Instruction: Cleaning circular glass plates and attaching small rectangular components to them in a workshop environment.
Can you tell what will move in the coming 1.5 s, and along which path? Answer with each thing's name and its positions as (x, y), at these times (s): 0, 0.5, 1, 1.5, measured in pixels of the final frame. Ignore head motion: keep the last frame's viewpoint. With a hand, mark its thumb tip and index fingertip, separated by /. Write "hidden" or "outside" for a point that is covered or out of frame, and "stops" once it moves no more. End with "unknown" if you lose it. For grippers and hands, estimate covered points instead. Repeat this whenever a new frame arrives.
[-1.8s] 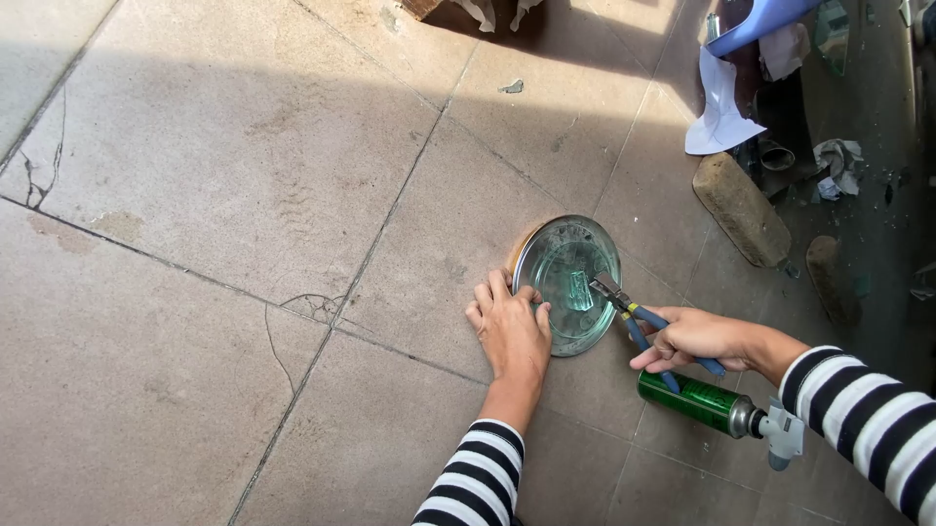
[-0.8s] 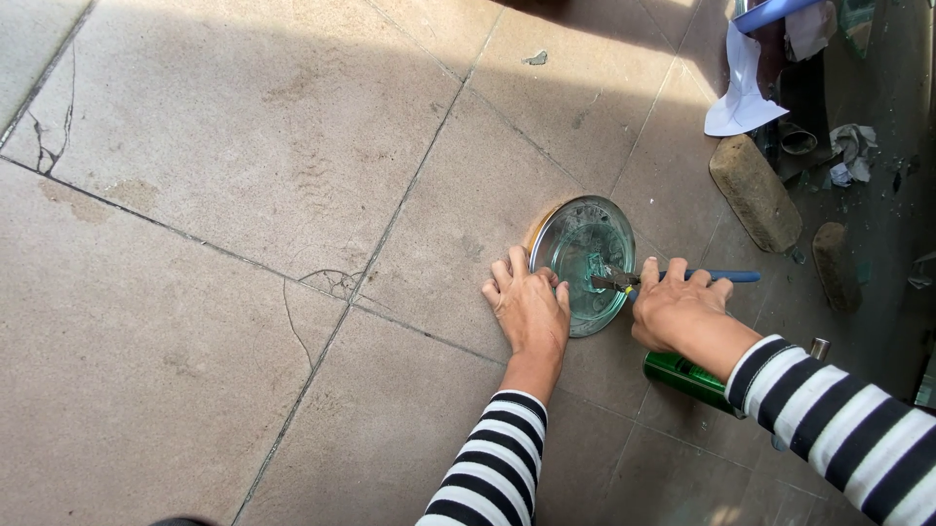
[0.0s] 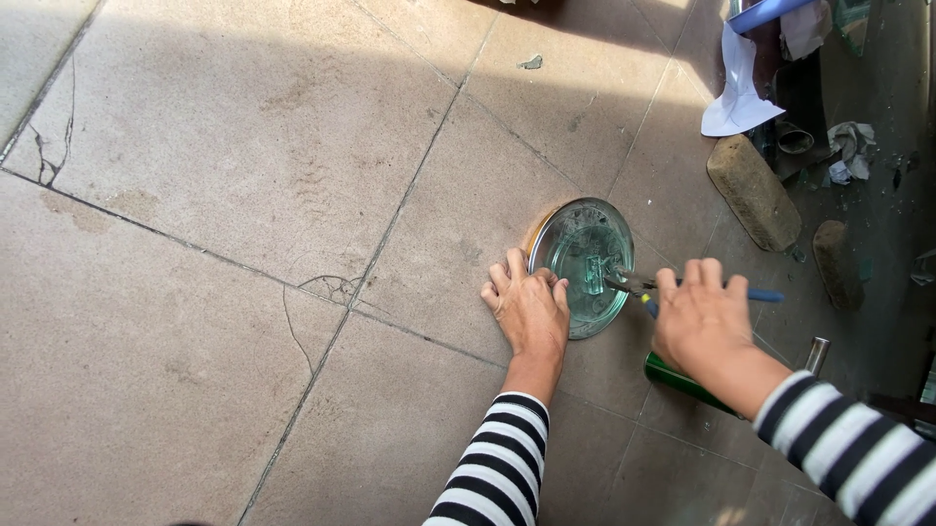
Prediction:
blue-handled pliers: (658, 294) (711, 317) (670, 371) (638, 346)
round glass plate with rectangular piece: (585, 272) (589, 272) (587, 292) (563, 280)
left hand: (563, 286)/(553, 293) (523, 298)/(541, 275) (537, 309)/(550, 272) (538, 273)/(539, 240)
right hand: (672, 310)/(673, 298) (716, 329)/(679, 306) (650, 380)/(650, 354) (618, 365)/(624, 334)

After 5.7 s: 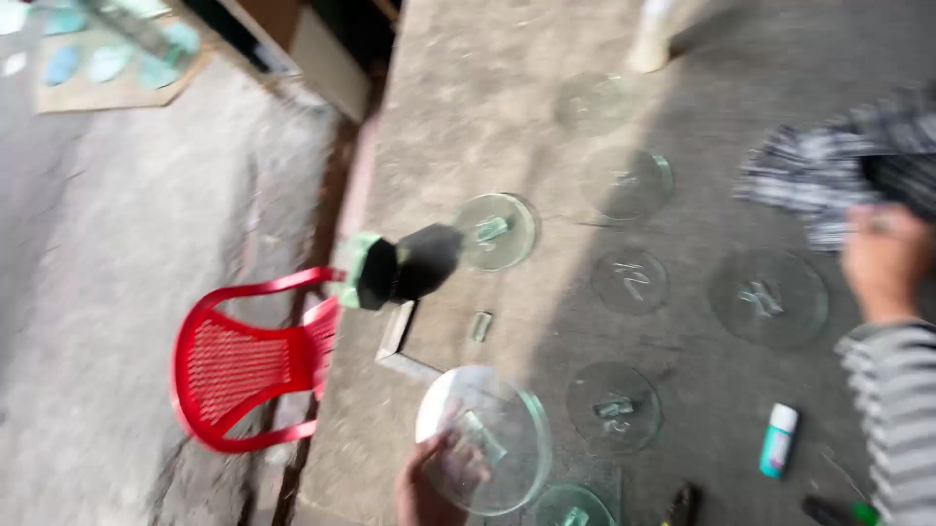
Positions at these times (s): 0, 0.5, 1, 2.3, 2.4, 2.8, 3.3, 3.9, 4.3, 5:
round glass plate with rectangular piece: (484, 440) (438, 415) (290, 516) outside outside outside outside outside outside outside
plaid cloth: (834, 175) (726, 265) (557, 405) (531, 472) (537, 491) outside (797, 380) stops
left hand: (431, 444)/(446, 421) (373, 432)/(414, 361) outside/(292, 431) outside/(233, 472) outside/(234, 470) outside/(235, 457) outside/(219, 508) outside outside/(310, 492) outside

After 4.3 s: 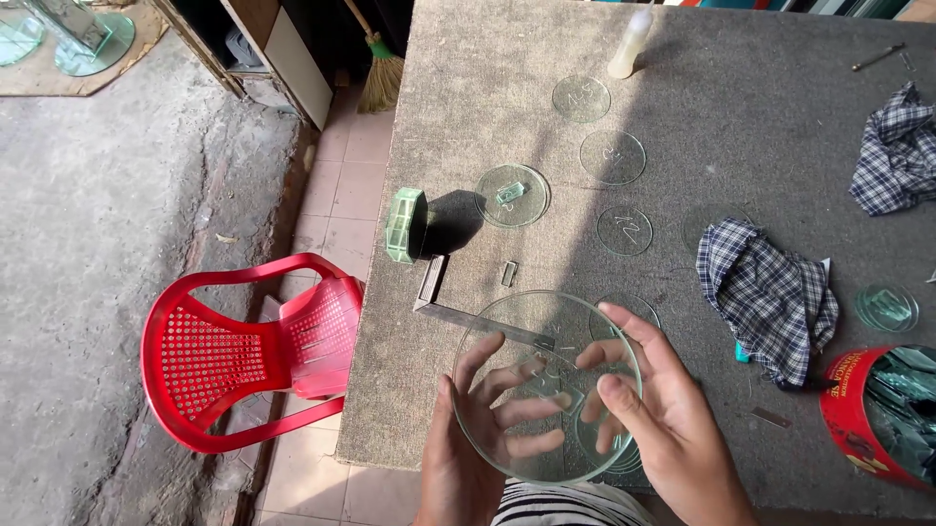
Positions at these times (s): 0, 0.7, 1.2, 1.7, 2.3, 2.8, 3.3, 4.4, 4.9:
round glass plate with rectangular piece: (547, 387) (602, 420) (627, 490) outside outside outside outside outside outside
left hand: (445, 377)/(502, 336) (580, 414)/(528, 356) (611, 495)/(543, 420) outside outside outside outside outside outside
right hand: (604, 378)/(601, 307) (651, 443)/(664, 362) (673, 514)/(681, 422) outside outside outside outside outside outside

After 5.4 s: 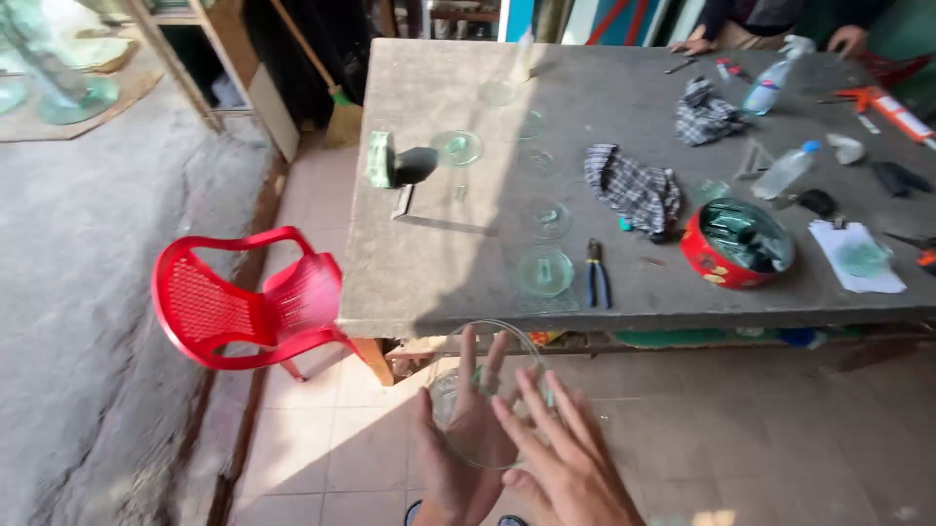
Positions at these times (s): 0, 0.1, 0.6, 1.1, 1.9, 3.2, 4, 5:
round glass plate with rectangular piece: (487, 394) (484, 406) (499, 451) (511, 459) (579, 461) (591, 449) (504, 486) outside
left hand: (423, 383)/(474, 322) (414, 402)/(469, 340) (417, 435)/(488, 367) (424, 437)/(495, 380) outside/(560, 386) (528, 445)/(512, 397) (436, 457)/(492, 412) (416, 478)/(479, 449)
right hand: (507, 466)/(499, 391) (531, 471)/(525, 390) (513, 483)/(536, 395) (545, 446)/(550, 374) (629, 512)/(552, 391) (658, 406)/(560, 384) (569, 498)/(542, 477) outside

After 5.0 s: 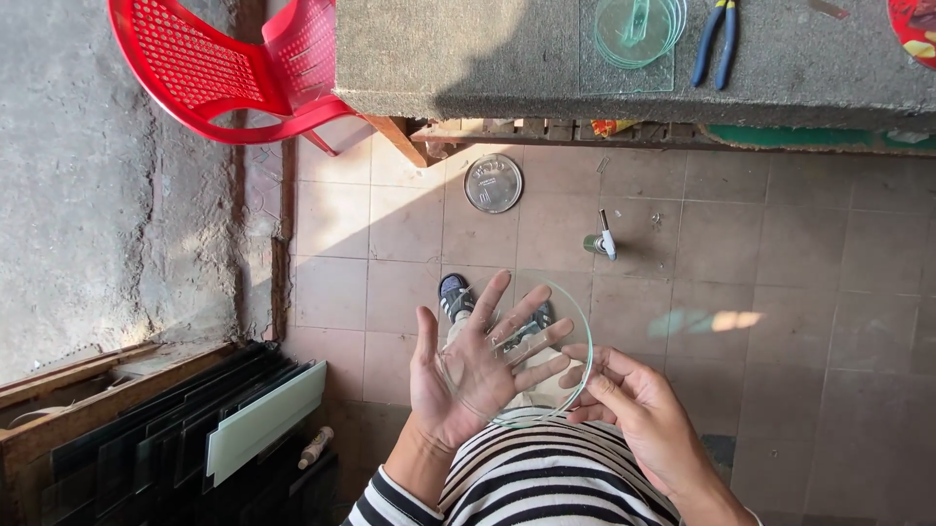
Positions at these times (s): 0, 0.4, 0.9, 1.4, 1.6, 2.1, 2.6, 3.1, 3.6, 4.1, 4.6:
round glass plate with rectangular piece: (515, 351) (535, 310) (481, 52) (470, 29) stops
left hand: (423, 304)/(510, 275) (478, 274)/(487, 248) (452, 74)/(434, 46) (407, 50)/(405, 67) (406, 56)/(406, 68) (445, 121)/(416, 96) (397, 105)/(412, 90) (390, 101)/(408, 84) (395, 100)/(409, 89) (454, 101)/(444, 74) (394, 33)/(410, 19)
right hand: (586, 374)/(562, 355) (598, 321)/(575, 314) (527, 42)/(522, 31) (552, 31)/(531, 20) (565, 37)/(540, 17) (527, 106)/(527, 89) (547, 105)/(533, 94) (544, 101)/(533, 90) (542, 103)/(531, 93) (542, 99)/(527, 91) (540, 100)/(524, 89)

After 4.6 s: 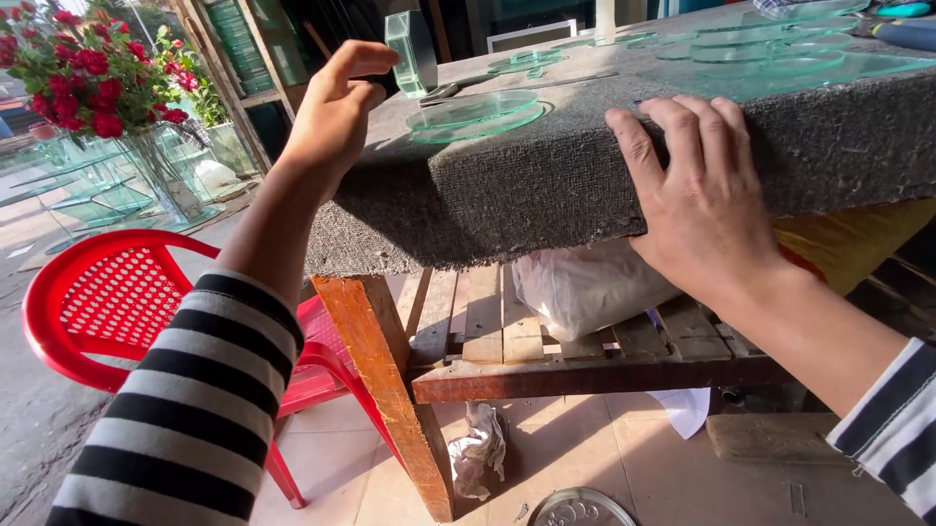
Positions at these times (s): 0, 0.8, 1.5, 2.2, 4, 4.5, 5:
left hand: (379, 102)/(406, 72) (437, 106)/(446, 112) (477, 146)/(403, 91) (471, 109)/(416, 85) unknown
right hand: (652, 200)/(620, 108) (641, 203)/(607, 105) (594, 171)/(631, 116) (473, 84)/(497, 86) outside outside (907, 19)/(887, 27)

